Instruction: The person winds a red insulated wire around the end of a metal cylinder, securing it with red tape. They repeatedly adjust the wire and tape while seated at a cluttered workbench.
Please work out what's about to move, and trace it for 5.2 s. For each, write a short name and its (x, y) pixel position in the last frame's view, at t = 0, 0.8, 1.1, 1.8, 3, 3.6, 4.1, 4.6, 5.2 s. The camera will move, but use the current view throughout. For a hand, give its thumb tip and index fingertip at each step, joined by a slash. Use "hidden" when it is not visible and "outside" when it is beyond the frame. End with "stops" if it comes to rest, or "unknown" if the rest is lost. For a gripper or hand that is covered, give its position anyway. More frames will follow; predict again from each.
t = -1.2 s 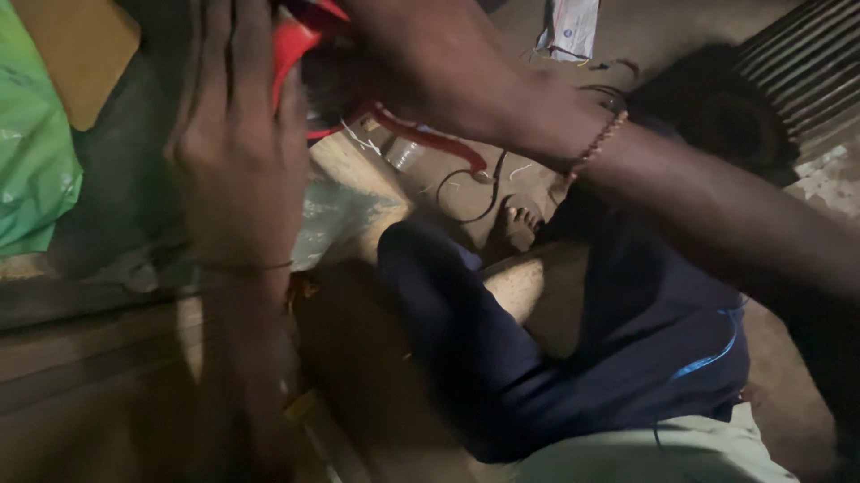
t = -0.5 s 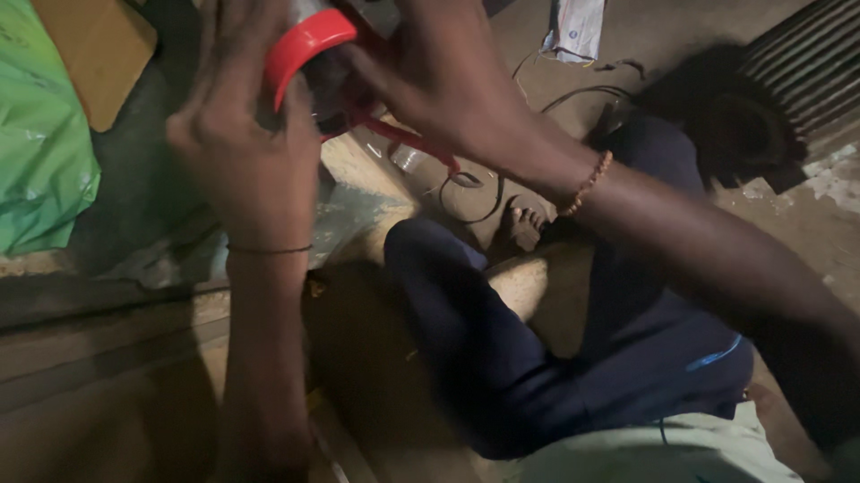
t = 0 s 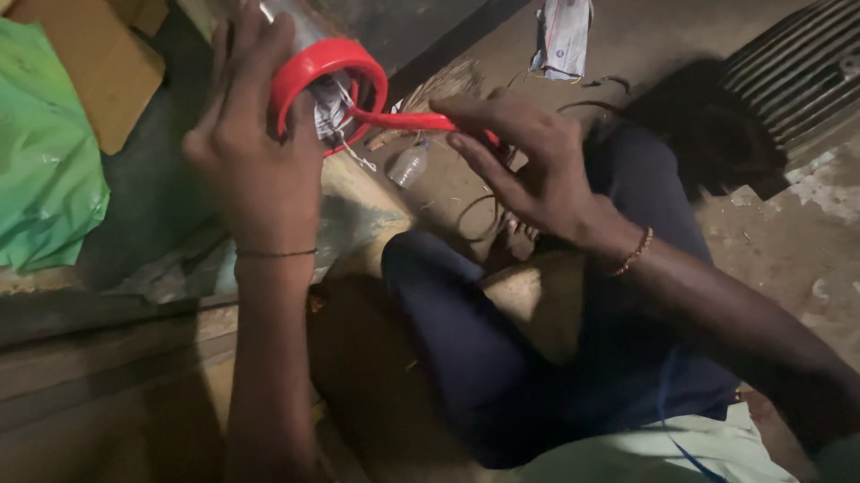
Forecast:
metal cylinder with red rim: (309, 56) (322, 46) (301, 48) (327, 44) (314, 54) (317, 54) (315, 49) (312, 53) (291, 59)
red insulated wire: (419, 122) (351, 102) (317, 77) (343, 79) (338, 121) (349, 118) hidden hidden (333, 129)
left hand: (290, 92)/(282, 31) (351, 133)/(345, 28) (357, 92)/(293, 31) (331, 105)/(298, 64) (303, 106)/(295, 81) (303, 102)/(285, 69) (300, 97)/(295, 57) (299, 97)/(295, 65) (295, 111)/(255, 63)
right hand: (454, 143)/(442, 104) (388, 114)/(352, 78) (353, 65)/(326, 24) (463, 97)/(425, 64) (423, 117)/(356, 101) (359, 104)/(400, 13) (342, 84)/(334, 10) (341, 110)/(328, 5) (334, 115)/(301, 16)

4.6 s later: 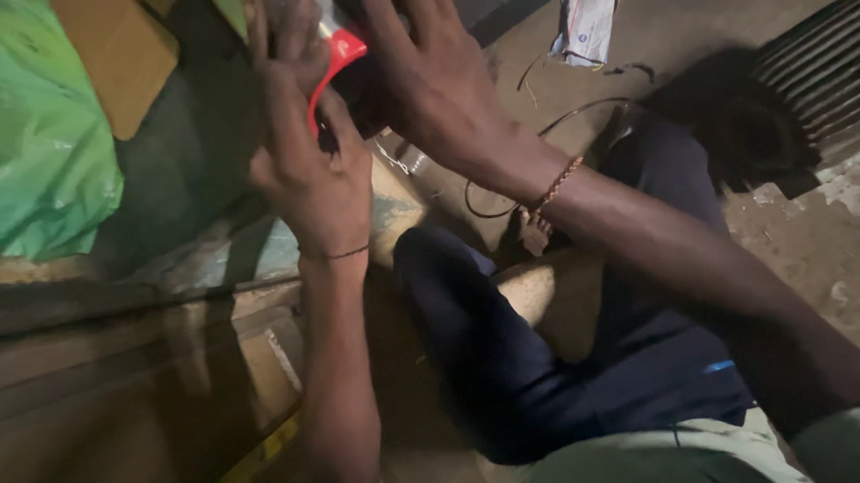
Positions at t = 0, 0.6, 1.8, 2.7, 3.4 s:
metal cylinder with red rim: (336, 38) (314, 45) (298, 60) (344, 42) (350, 40)
red insulated wire: hidden (356, 120) (304, 120) (359, 84) (359, 72)
left hand: (321, 86)/(319, 51) (315, 100)/(276, 48) (302, 119)/(261, 28) (296, 95)/(290, 29) (310, 76)/(300, 36)
right hand: (362, 98)/outside (356, 104)/outside (337, 81)/outside (355, 104)/(363, 20) (356, 91)/(359, 16)

